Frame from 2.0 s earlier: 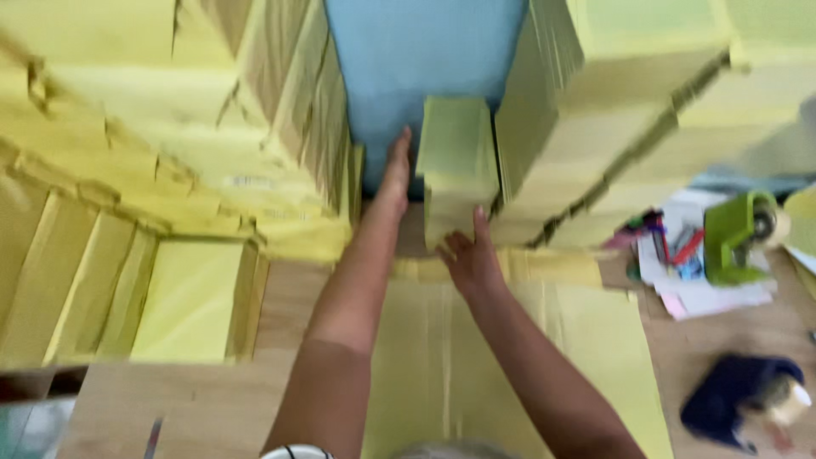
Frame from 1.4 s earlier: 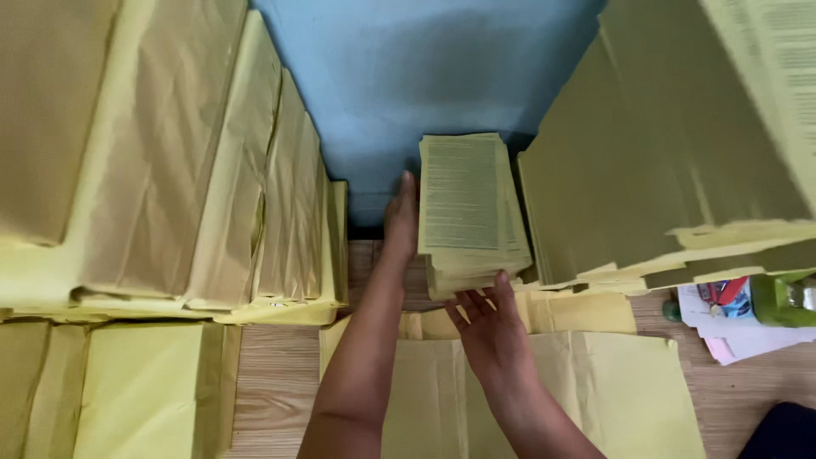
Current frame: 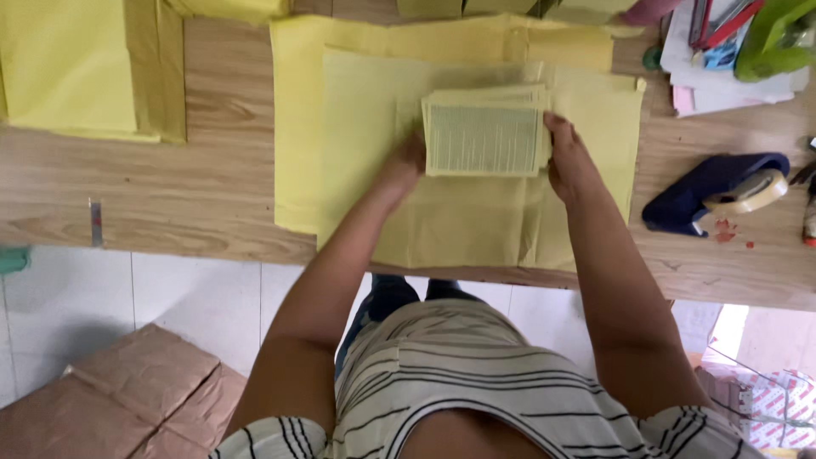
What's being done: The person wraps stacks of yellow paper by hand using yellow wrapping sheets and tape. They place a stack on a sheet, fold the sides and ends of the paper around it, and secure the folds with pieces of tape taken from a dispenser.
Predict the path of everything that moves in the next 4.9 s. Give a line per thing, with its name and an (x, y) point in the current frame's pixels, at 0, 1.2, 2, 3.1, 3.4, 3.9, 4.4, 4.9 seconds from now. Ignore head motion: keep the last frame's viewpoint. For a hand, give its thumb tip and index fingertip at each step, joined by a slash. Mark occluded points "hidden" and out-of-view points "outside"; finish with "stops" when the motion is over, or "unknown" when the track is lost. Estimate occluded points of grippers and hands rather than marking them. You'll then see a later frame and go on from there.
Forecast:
stack of printed yellow paper: (485, 135) (489, 186) (472, 191) (476, 197) (469, 196) (461, 184) (438, 180) (438, 180)
stack of printed yellow paper: (487, 97) (487, 125) stops
left hand: (419, 139)/(419, 130) (470, 243)/(448, 194) (455, 235)/(430, 185) (450, 235)/(434, 188) (443, 232)/(433, 189) (435, 219)/(428, 187) (443, 223)/(421, 187) (427, 181)/(421, 148)
right hand: (542, 97)/(544, 104) (531, 246)/(546, 196) (502, 238)/(534, 193) (518, 229)/(531, 207) (510, 230)/(525, 213) (502, 226)/(526, 218) (594, 245)/(629, 234) (557, 230)/(563, 232)

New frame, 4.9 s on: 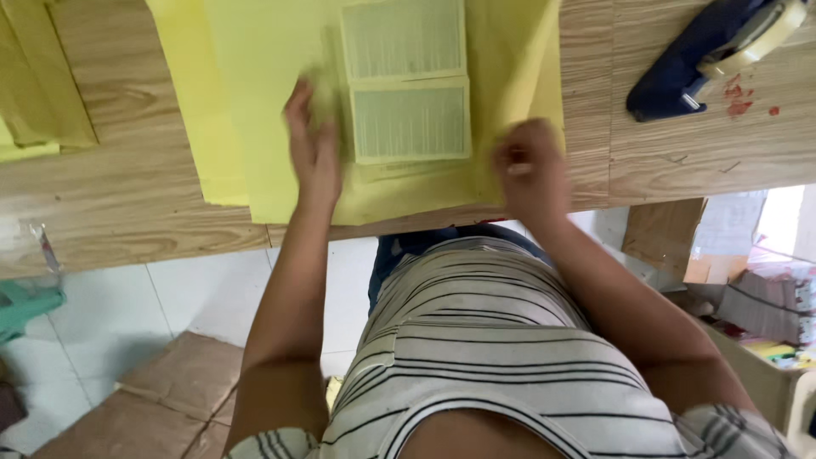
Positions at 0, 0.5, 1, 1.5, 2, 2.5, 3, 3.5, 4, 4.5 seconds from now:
pale yellow wrapping sheet: (389, 102) (387, 106) (388, 100) (384, 100) (411, 87) (404, 80) (413, 91) (410, 92) (413, 87) (407, 85)
piece of clear tape: hidden hidden hidden hidden hidden hidden (565, 107) (464, 86) hidden hidden
left hand: (334, 125)/(314, 86) (379, 87)/(358, 108) (291, 103)/(281, 76) (285, 105)/(272, 122) (413, 81)/(407, 38) (440, 112)/(430, 86) (442, 112)/(421, 58) (439, 110)/(417, 56) outside outside
right hand: (503, 148)/(508, 149) (384, 182)/(381, 182) (394, 154)/(351, 45) (399, 154)/(352, 48) (419, 125)/(402, 55) (707, 101)/(723, 92) (581, 101)/(585, 102) (473, 80)/(512, 77) (444, 85)/(461, 39) (427, 40)/outside

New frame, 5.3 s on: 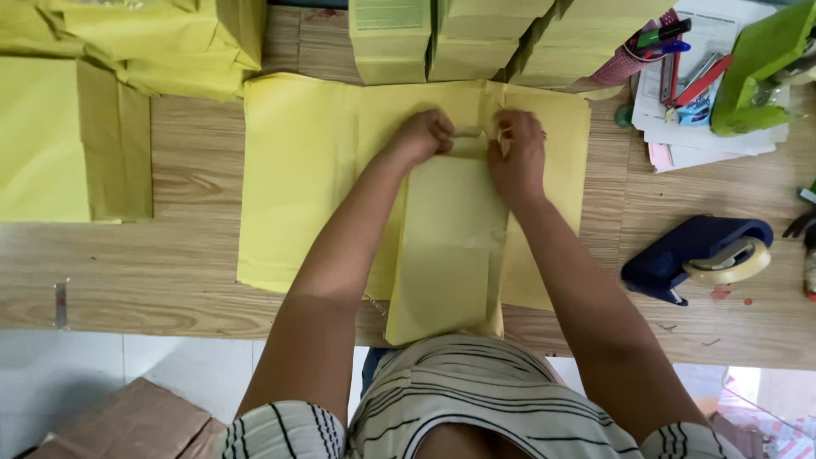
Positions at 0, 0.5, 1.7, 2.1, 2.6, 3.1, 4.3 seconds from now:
pale yellow wrapping sheet: (449, 232) (453, 237) (461, 256) (454, 254) (452, 251) (456, 268) (472, 232)
piece of clear tape: (485, 242) (485, 242) hidden hidden hidden hidden (430, 249)
left hand: (448, 147)/(451, 130) (451, 153)/(447, 146) (446, 183)/(454, 158) (440, 182)/(450, 145) (459, 181)/(448, 184) (528, 237)/(504, 220) (442, 145)/(435, 150)
right hand: (493, 149)/(495, 118) (462, 170)/(471, 161) (623, 287)/(619, 289) (475, 165)/(464, 168) (460, 195)/(462, 219) (392, 315)/(391, 307) (529, 163)/(537, 152)

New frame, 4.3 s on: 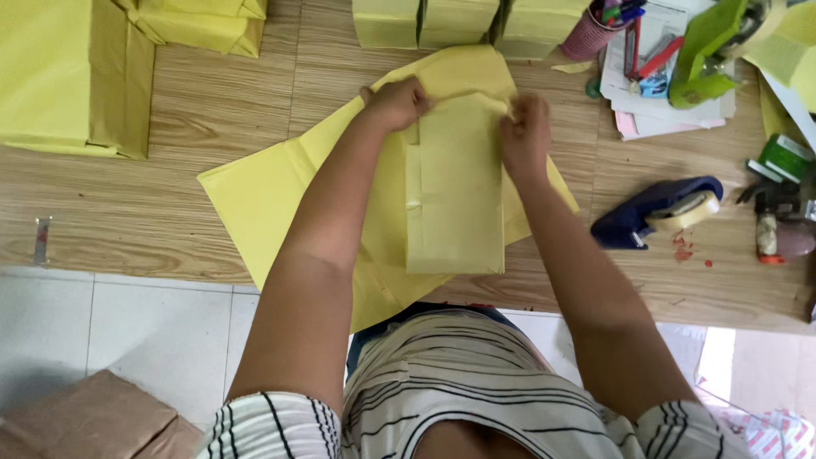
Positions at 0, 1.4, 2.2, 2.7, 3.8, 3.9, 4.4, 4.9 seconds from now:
pale yellow wrapping sheet: (455, 185) (458, 183) (458, 198) (456, 201) (466, 211) stops
piece of clear tape: hidden hidden hidden hidden (668, 236) (650, 247) (544, 167) (473, 141)
left hand: (429, 100)/(423, 105) (466, 114)/(463, 112) (448, 143)/(438, 109) (457, 123)/(460, 122) (470, 146)/(467, 139) (469, 147)/(469, 135) (462, 149)/(470, 118) (464, 150)/(475, 126)
right hand: (508, 117)/(515, 105) (504, 137)/(522, 119) (472, 137)/(481, 114) (463, 148)/(472, 143) (662, 237)/(664, 252) (635, 250)/(641, 266) (540, 170)/(536, 173) (476, 141)/(474, 149)

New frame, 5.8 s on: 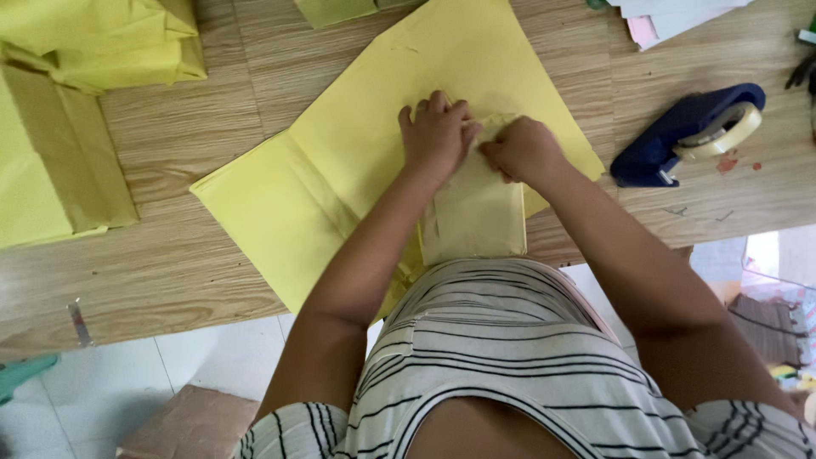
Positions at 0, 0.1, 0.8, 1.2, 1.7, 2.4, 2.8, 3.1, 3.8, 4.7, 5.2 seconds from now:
pale yellow wrapping sheet: (472, 191) (470, 187) (366, 205) (303, 218) outside outside stops
pile of yellow wrapping sheets: (389, 159) (389, 159) (389, 159) (389, 159) (389, 159) (365, 168) (390, 154) (385, 153) (381, 159) stops
yellow wrapping sheet: (389, 159) (389, 159) (389, 159) (389, 159) (389, 159) (365, 168) (391, 154) (385, 153) stops
stack of printed yellow paper: outside outside outside outside outside outside outside outside outside (327, 9) (397, 132)
stack of printed yellow paper: hidden hidden hidden hidden hidden outside outside outside outside (262, 15) (306, 53)
left hand: (476, 129)/(466, 124) (477, 147)/(466, 117) (331, 182)/(312, 163) (220, 252)/(182, 214) outside (140, 233)/(107, 213) (296, 235)/(272, 193) (288, 186)/(262, 147) outside outside (322, 152)/(342, 145)
right hand: (486, 143)/(496, 167) (505, 146)/(520, 153) (431, 189)/(432, 178) (331, 204)/(336, 181) outside (285, 138)/(269, 79) (442, 168)/(445, 123) (440, 130)/(451, 103) outside (378, 14)/(374, 12) (436, 119)/(446, 95)

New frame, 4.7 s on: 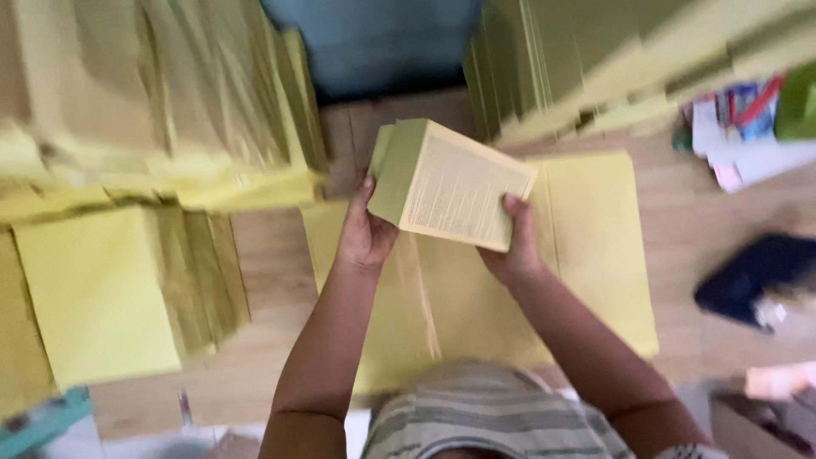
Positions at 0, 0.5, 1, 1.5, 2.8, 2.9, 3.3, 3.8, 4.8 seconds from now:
yellow wrapping sheet: (485, 274) (485, 274) (485, 274) (485, 274) (485, 274) (485, 274) (467, 285) (450, 325) (456, 305)
stack of printed yellow paper: (459, 185) (505, 275) (491, 271) (557, 309) (489, 311) (489, 316) (484, 306) (488, 339) hidden
stack of printed yellow paper: (385, 166) (413, 186) (437, 202) (458, 217) stops
left hand: (373, 173)/(382, 153) (430, 284)/(439, 268) (433, 279)/(431, 260) (537, 337)/(490, 310) (474, 353)/(438, 300) (470, 350)/(433, 296) (469, 343)/(432, 292) (471, 325)/(442, 297) (593, 408)/(594, 394)
right hand: (507, 194)/(491, 174) (551, 280)/(551, 245) (525, 267)/(540, 232) (588, 302)/(567, 273) (546, 340)/(572, 302) (572, 338)/(601, 310) (608, 333)/(638, 318) (541, 387)/(543, 382) (489, 327)/(468, 250)

